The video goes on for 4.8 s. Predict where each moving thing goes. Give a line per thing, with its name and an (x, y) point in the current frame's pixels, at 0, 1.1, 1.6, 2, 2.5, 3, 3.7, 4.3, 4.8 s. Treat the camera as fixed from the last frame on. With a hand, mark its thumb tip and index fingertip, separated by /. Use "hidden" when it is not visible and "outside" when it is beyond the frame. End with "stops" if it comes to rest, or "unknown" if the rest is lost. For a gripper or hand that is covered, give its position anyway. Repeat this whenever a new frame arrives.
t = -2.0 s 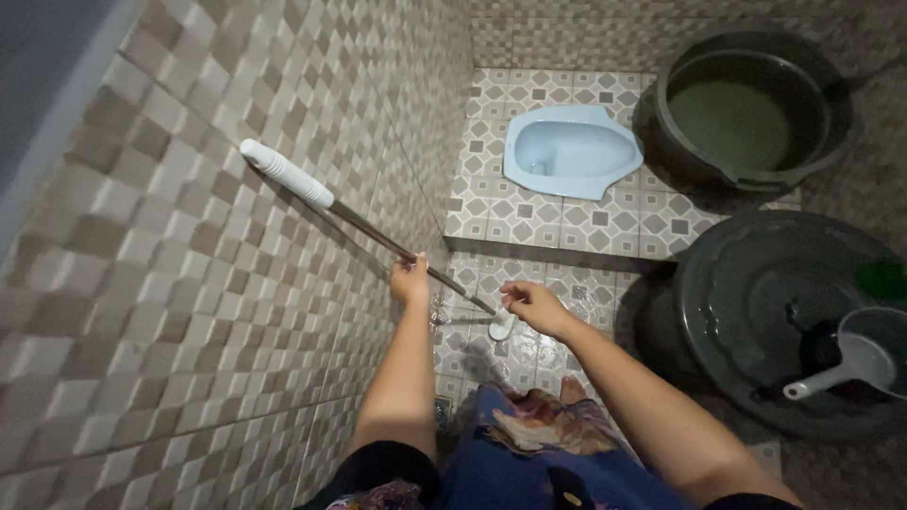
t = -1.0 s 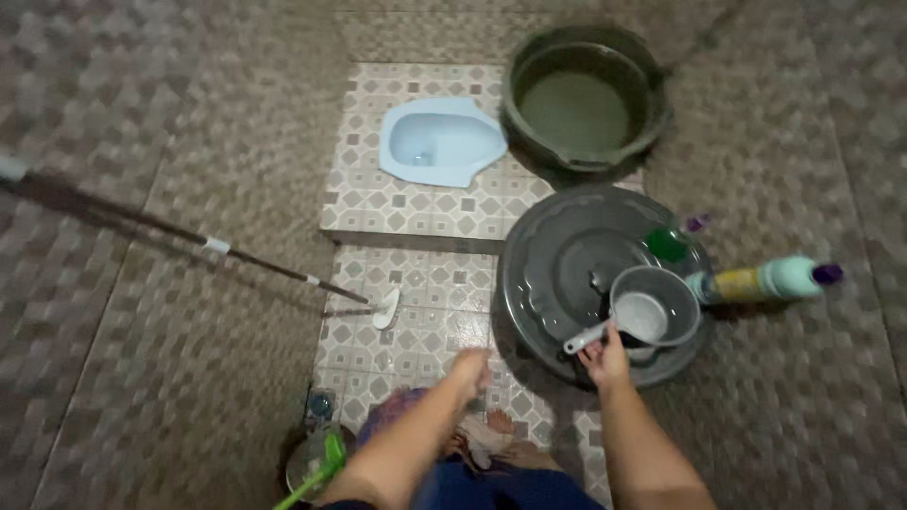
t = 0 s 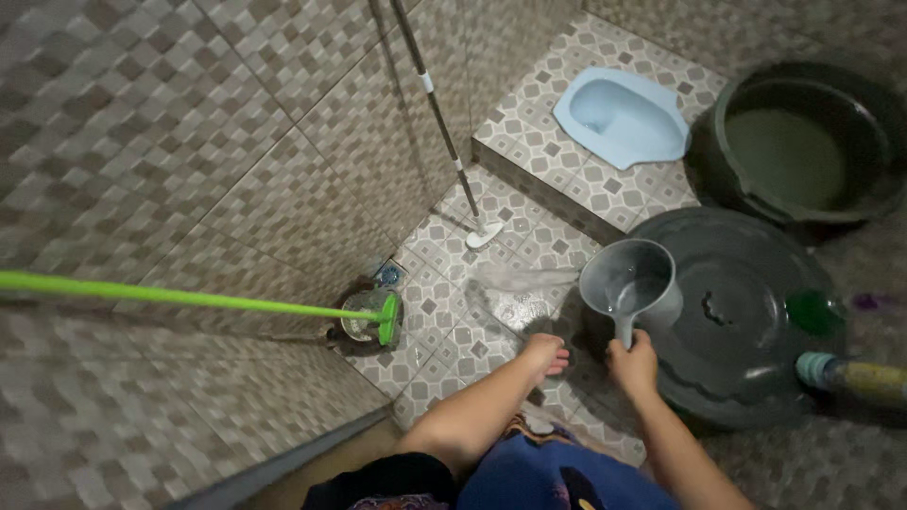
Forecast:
gray plastic water dipper: (629, 286) (566, 274) (621, 229) (651, 216) (754, 167) (796, 180) (792, 150) (882, 217) (731, 495)
left hand: (564, 338)/(566, 337) (580, 332)/(592, 332) (597, 287)/(604, 300) (615, 262)/(608, 273) (697, 207)/(697, 211) (705, 178)/(707, 184) (720, 194)/(722, 193) (784, 282)/(766, 292) (648, 504)/(642, 490)
right hand: (613, 339)/(625, 331) (596, 351)/(589, 322) (603, 290)/(614, 273) (617, 267)/(620, 258) (700, 210)/(704, 205) (751, 206)/(743, 213) (747, 205)/(739, 200) (762, 287)/(753, 281) (636, 498)/(625, 483)

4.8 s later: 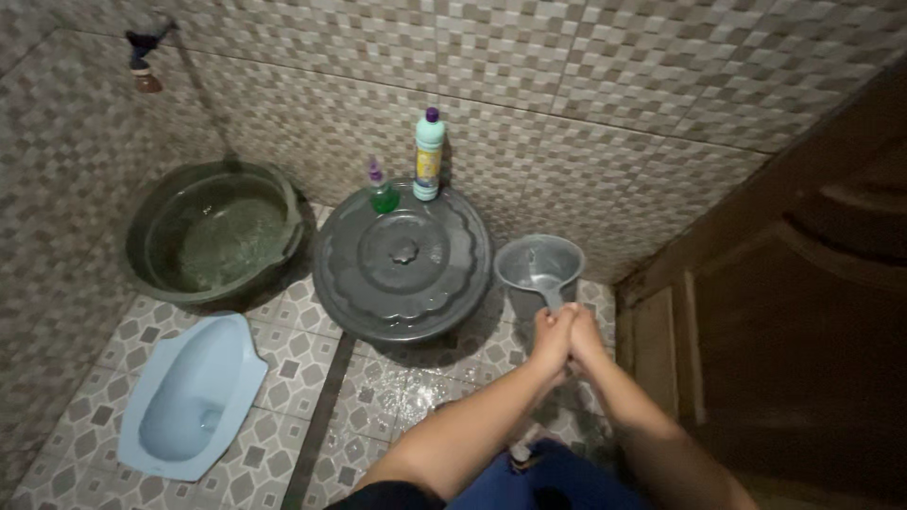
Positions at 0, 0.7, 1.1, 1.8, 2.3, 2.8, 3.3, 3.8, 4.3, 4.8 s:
gray plastic water dipper: (540, 269) (650, 304) (621, 333) (515, 359) (465, 350) (409, 352) (280, 267) (255, 237) (252, 260) (243, 272)
left hand: (569, 312)/(555, 310) (686, 364)/(637, 337) (659, 373)/(651, 383) (542, 390)/(543, 414) (484, 402)/(500, 406) (443, 389)/(471, 379) (320, 301)/(337, 298) (264, 272)/(277, 270) (268, 286)/(279, 281) (306, 287)/(316, 297)
right hand: (562, 312)/(555, 320) (630, 358)/(646, 353) (616, 372)/(629, 371) (541, 390)/(532, 409) (488, 415)/(499, 410) (450, 400)/(455, 397) (321, 302)/(317, 294) (276, 264)/(283, 263) (263, 263)/(273, 266) (290, 280)/(289, 286)

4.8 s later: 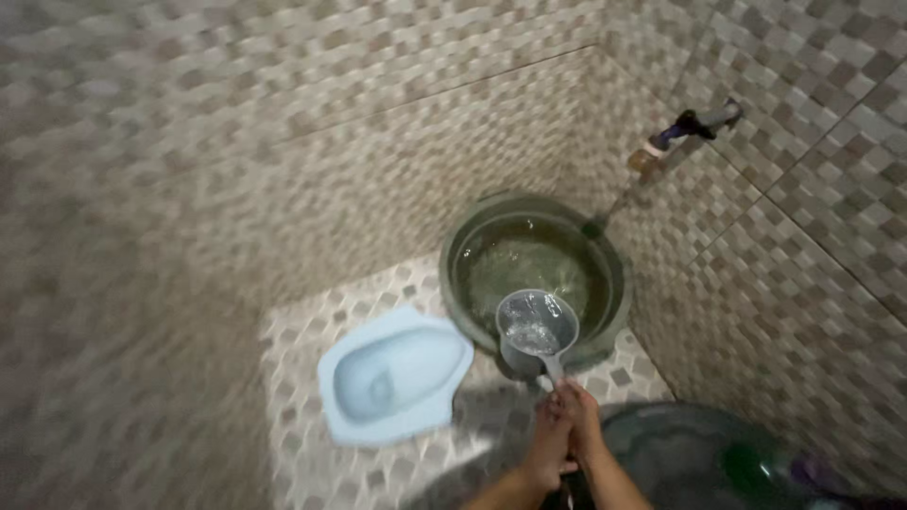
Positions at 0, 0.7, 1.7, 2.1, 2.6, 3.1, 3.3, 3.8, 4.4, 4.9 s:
gray plastic water dipper: (537, 327) (543, 434) (362, 452) (315, 347) (373, 219) (429, 218) (424, 223) (446, 243) (475, 312) (449, 332)
left hand: (570, 403)/(561, 407) (597, 490)/(584, 479) (390, 470)/(405, 469) (323, 377)/(340, 375) (375, 309)/(395, 299) (427, 311)/(445, 305) (427, 313)/(443, 307) (451, 338)/(466, 333) (497, 436)/(511, 427) (506, 455)/(523, 444)
right hand: (563, 378)/(556, 380) (553, 460)/(552, 482) (376, 483)/(388, 469) (316, 378)/(335, 373) (363, 247)/(380, 244) (419, 252)/(430, 244) (416, 259)/(428, 253) (435, 273)/(450, 271) (470, 357)/(482, 349) (478, 391)/(476, 385)

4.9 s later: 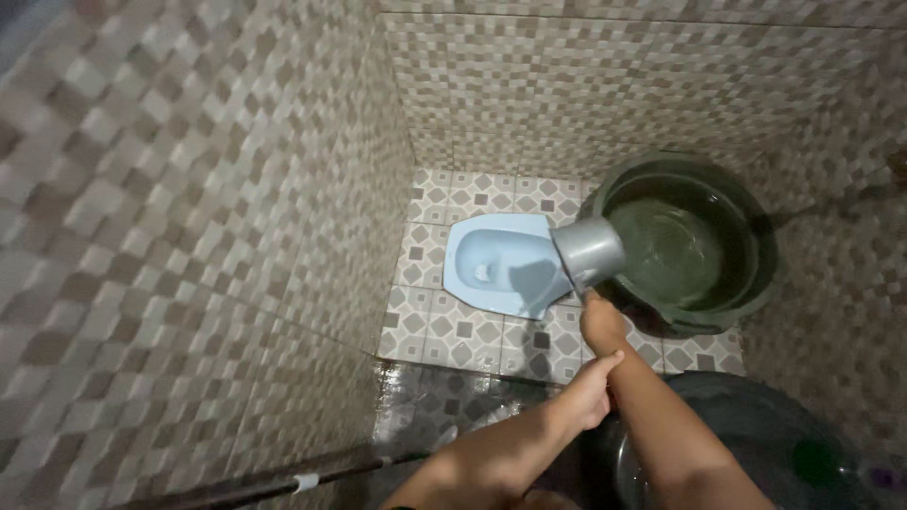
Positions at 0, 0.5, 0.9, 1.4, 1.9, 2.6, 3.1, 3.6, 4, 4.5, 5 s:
gray plastic water dipper: (587, 252) (679, 272) (681, 285) (662, 253) (673, 286) (587, 293) (552, 220) (640, 133) (731, 177) (686, 259) (686, 259)
left hand: (619, 353)/(631, 354) (660, 331)/(666, 341) (617, 315)/(625, 327) (639, 337)/(637, 342) (715, 383)/(713, 373) (625, 369)/(627, 364) (599, 255)/(595, 256) (627, 208)/(633, 210) (669, 243)/(673, 239) (625, 296)/(623, 284) (406, 415)/(405, 414)
right hand: (592, 307)/(590, 303) (656, 302)/(662, 303) (656, 289)/(660, 293) (673, 277)/(670, 276) (687, 317)/(682, 327) (583, 318)/(596, 322) (557, 232)/(562, 244) (622, 165)/(623, 167) (689, 159)/(719, 162) (607, 234)/(638, 218) (414, 399)/(417, 363)

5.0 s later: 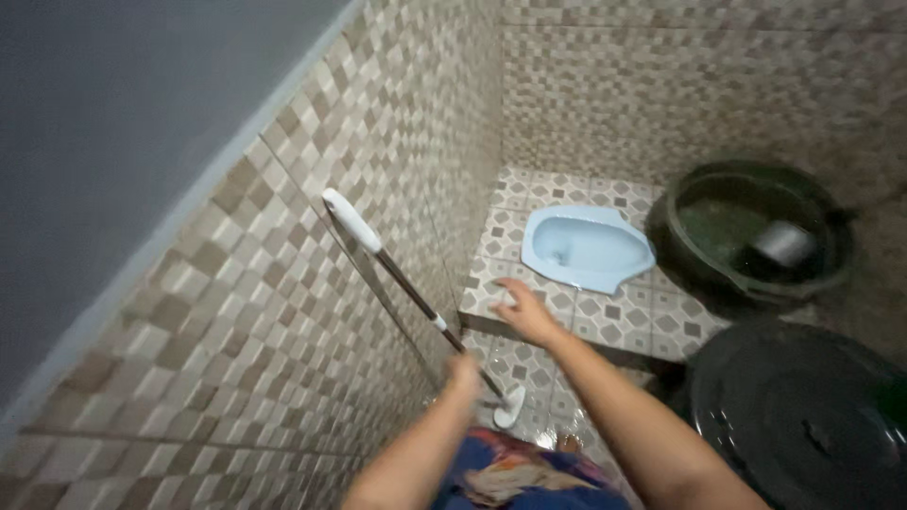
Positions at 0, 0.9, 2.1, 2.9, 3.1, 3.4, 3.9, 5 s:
long-handled scrub brush with white grip: (425, 307) (530, 317) (494, 295) (525, 261) (517, 233) (540, 232) (516, 202) (594, 136)
left hand: (477, 342)/(474, 347) (526, 303)/(526, 287) (532, 314)/(521, 306) (543, 275)/(539, 263) (527, 241)/(533, 232) (554, 257)/(548, 264) (526, 217)/(525, 218) (613, 178)/(600, 185)
right hand: (494, 305)/(496, 280) (519, 282)/(525, 267) (488, 332)/(505, 326) (525, 284)/(533, 298) (505, 253)/(510, 261) (536, 253)/(556, 265) (509, 220)/(518, 230) (591, 157)/(603, 166)

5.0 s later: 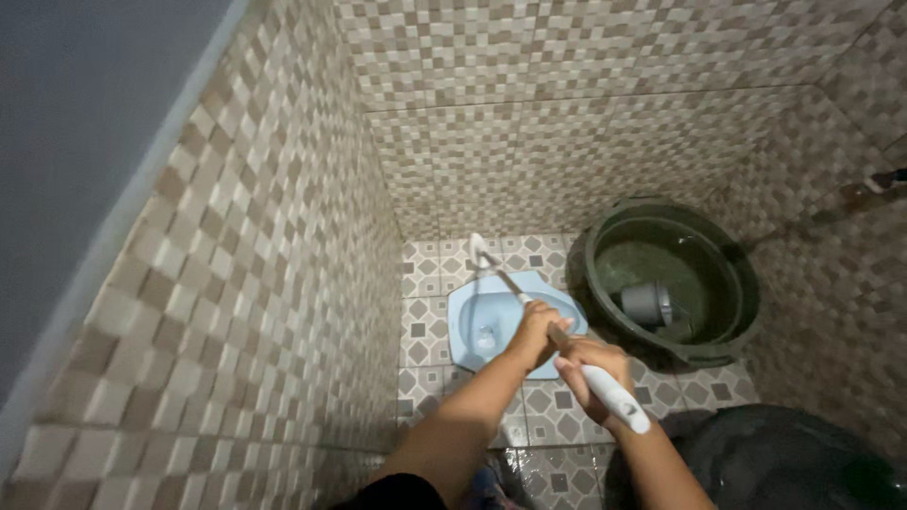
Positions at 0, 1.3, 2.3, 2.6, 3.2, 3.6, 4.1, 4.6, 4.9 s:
long-handled scrub brush with white grip: (554, 333) (568, 335) (527, 311) (497, 313) (460, 319) (491, 323) (599, 323) (645, 318) (624, 325)
left hand: (569, 323)/(557, 332) (573, 321)/(562, 336) (533, 300)/(525, 310) (511, 298)/(498, 310) (480, 315)/(469, 319) (508, 318)/(497, 330) (613, 318)/(591, 325) (653, 309)/(639, 317) (633, 316)/(612, 327)
right hand: (557, 360)/(575, 375) (597, 369)/(624, 376) (539, 342)/(561, 349) (501, 343)/(525, 347) (456, 348)/(477, 352) (497, 366)/(512, 363) (634, 361)/(641, 370) (662, 344)/(677, 355) (659, 361)/(672, 374)

